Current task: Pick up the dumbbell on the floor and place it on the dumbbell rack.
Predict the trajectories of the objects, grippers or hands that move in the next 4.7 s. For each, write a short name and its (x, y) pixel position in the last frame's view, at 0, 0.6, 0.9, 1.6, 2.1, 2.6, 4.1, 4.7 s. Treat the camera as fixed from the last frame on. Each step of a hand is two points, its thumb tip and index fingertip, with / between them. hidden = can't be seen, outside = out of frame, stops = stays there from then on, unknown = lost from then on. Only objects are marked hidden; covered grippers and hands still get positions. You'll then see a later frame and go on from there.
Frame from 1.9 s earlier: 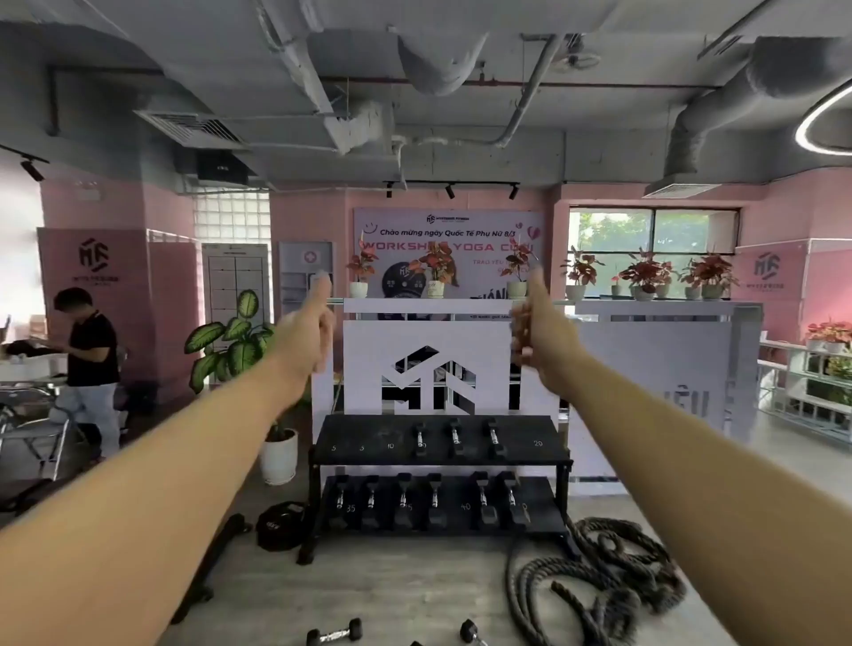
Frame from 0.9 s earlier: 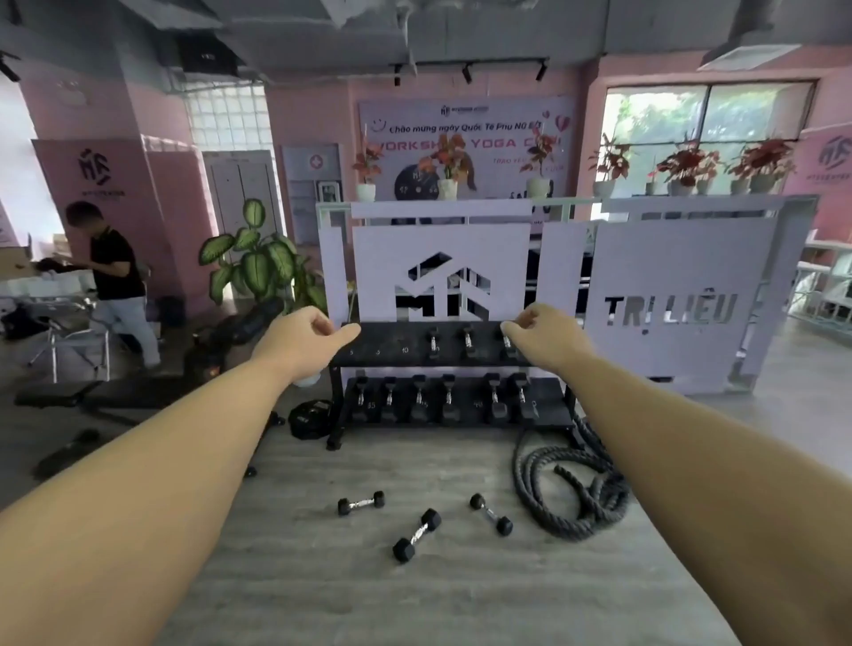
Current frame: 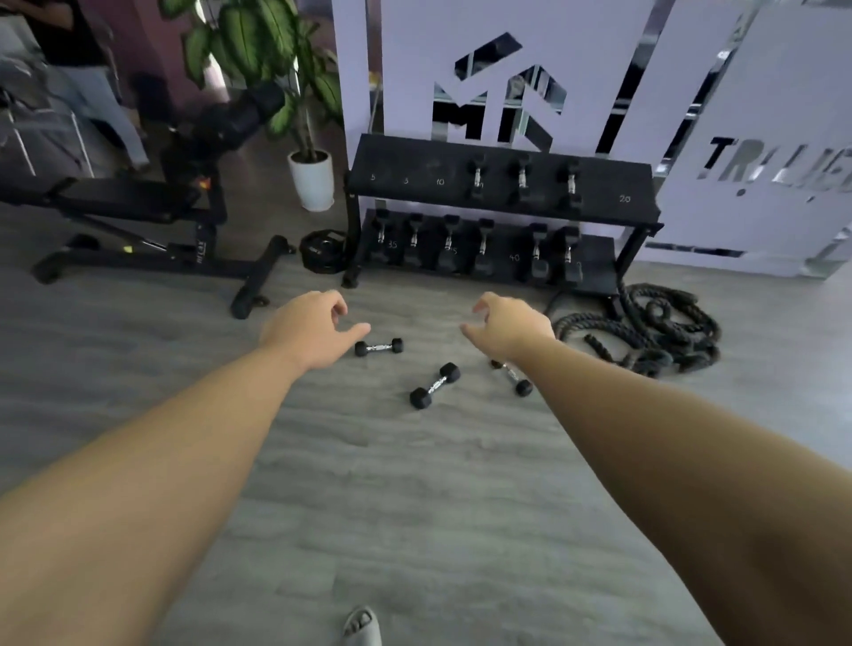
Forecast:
small black hex dumbbell: (379, 348) (379, 348) (379, 348) (379, 348) (379, 344) (378, 342) (406, 141) (408, 157)
left hand: (370, 321)/(346, 314) (346, 253)/(332, 253) (358, 230)/(346, 233) (355, 268)/(348, 275) (366, 323)/(355, 332) (367, 331)/(361, 331) (407, 133)/(413, 122) (409, 156)/(416, 148)
right hand: (462, 321)/(474, 309) (395, 263)/(406, 259) (401, 241)/(409, 243) (384, 276)/(391, 283) (389, 325)/(399, 331) (388, 330)/(395, 335) (403, 159)/(405, 173) (410, 182)/(409, 186)

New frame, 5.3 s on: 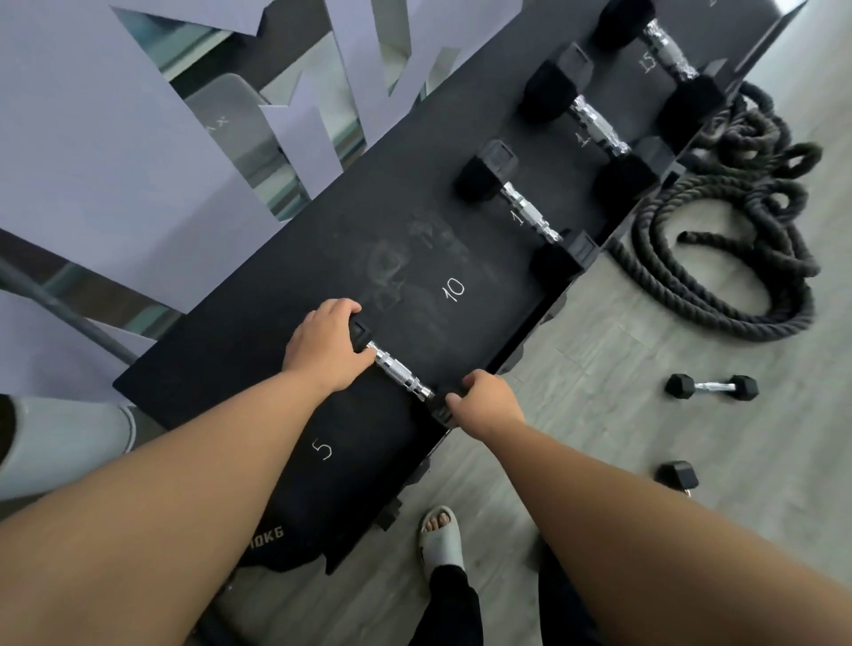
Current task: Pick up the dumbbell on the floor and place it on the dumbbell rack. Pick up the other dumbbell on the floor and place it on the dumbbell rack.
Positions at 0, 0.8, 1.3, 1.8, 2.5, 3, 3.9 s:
medium black hex dumbbell: (683, 485) (683, 485) (683, 485) (683, 485) (693, 513) (722, 507) outside
left hand: (375, 350)/(357, 312) (731, 459)/(701, 429) outside/(850, 497) (809, 484)/(786, 460) (706, 494)/(688, 461) (719, 484)/(705, 459) outside
right hand: (452, 394)/(465, 384) (795, 507)/(785, 507) outside (838, 553)/(836, 565) (720, 523)/(726, 546) (740, 528)/(752, 538) outside

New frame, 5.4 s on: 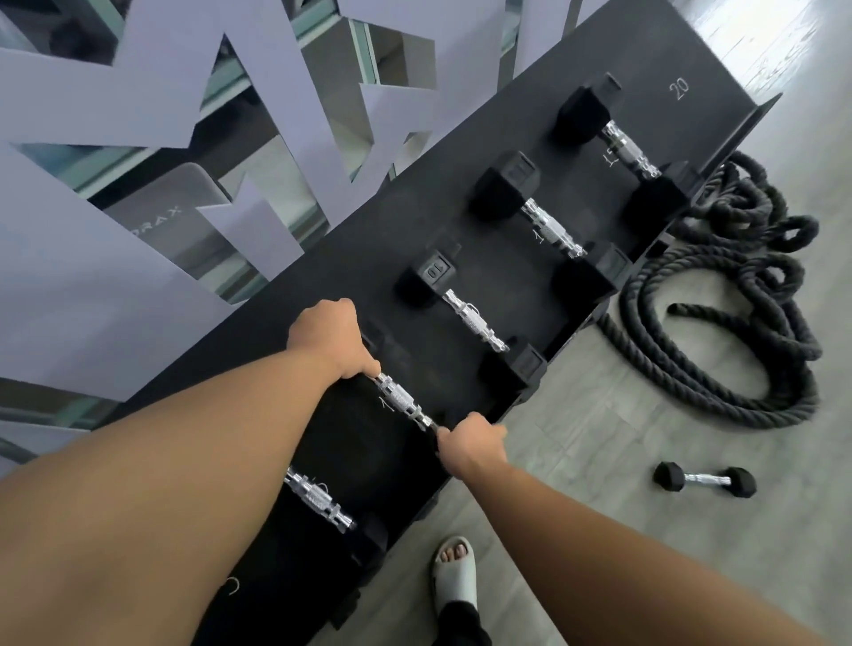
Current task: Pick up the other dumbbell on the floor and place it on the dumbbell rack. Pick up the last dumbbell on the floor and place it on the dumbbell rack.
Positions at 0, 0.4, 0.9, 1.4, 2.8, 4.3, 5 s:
small black hex dumbbell: (706, 480) (706, 480) (706, 480) (706, 480) (706, 478) (769, 357) (496, 561)
left hand: (377, 369)/(342, 331) (378, 366)/(340, 342) (506, 401)/(446, 353) outside (716, 471)/(673, 459) (843, 321)/(806, 258) outside/(462, 537)
right hand: (462, 425)/(453, 419) (450, 434)/(466, 417) (643, 459)/(652, 433) outside (758, 473)/(766, 473) outside outside/(630, 616)

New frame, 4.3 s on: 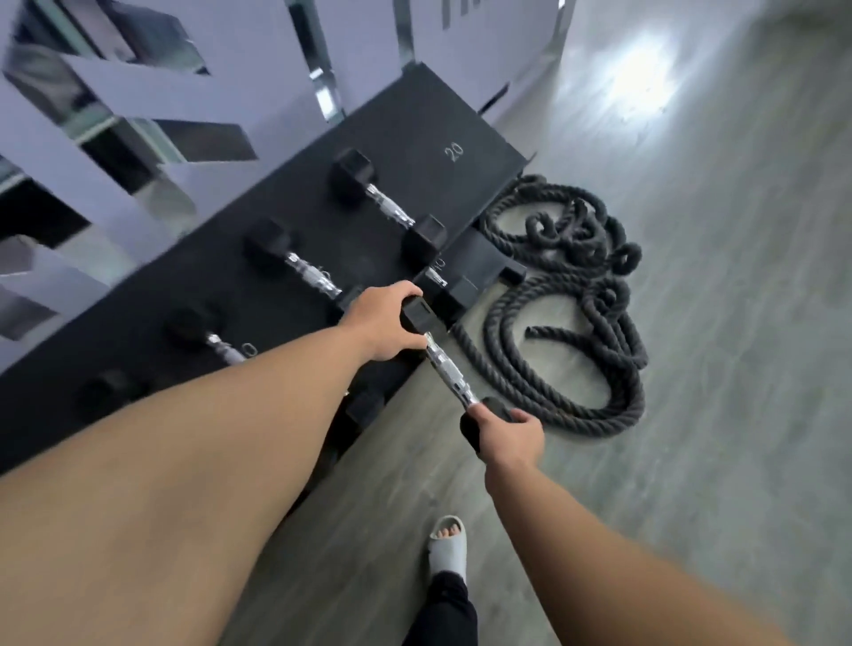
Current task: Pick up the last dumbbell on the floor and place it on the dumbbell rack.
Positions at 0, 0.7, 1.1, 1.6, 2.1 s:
small black hex dumbbell: (450, 372) (68, 585) outside outside outside
left hand: (430, 341)/(420, 294) outside outside outside outside
right hand: (469, 403)/(505, 410) (94, 642)/(189, 589) outside outside outside

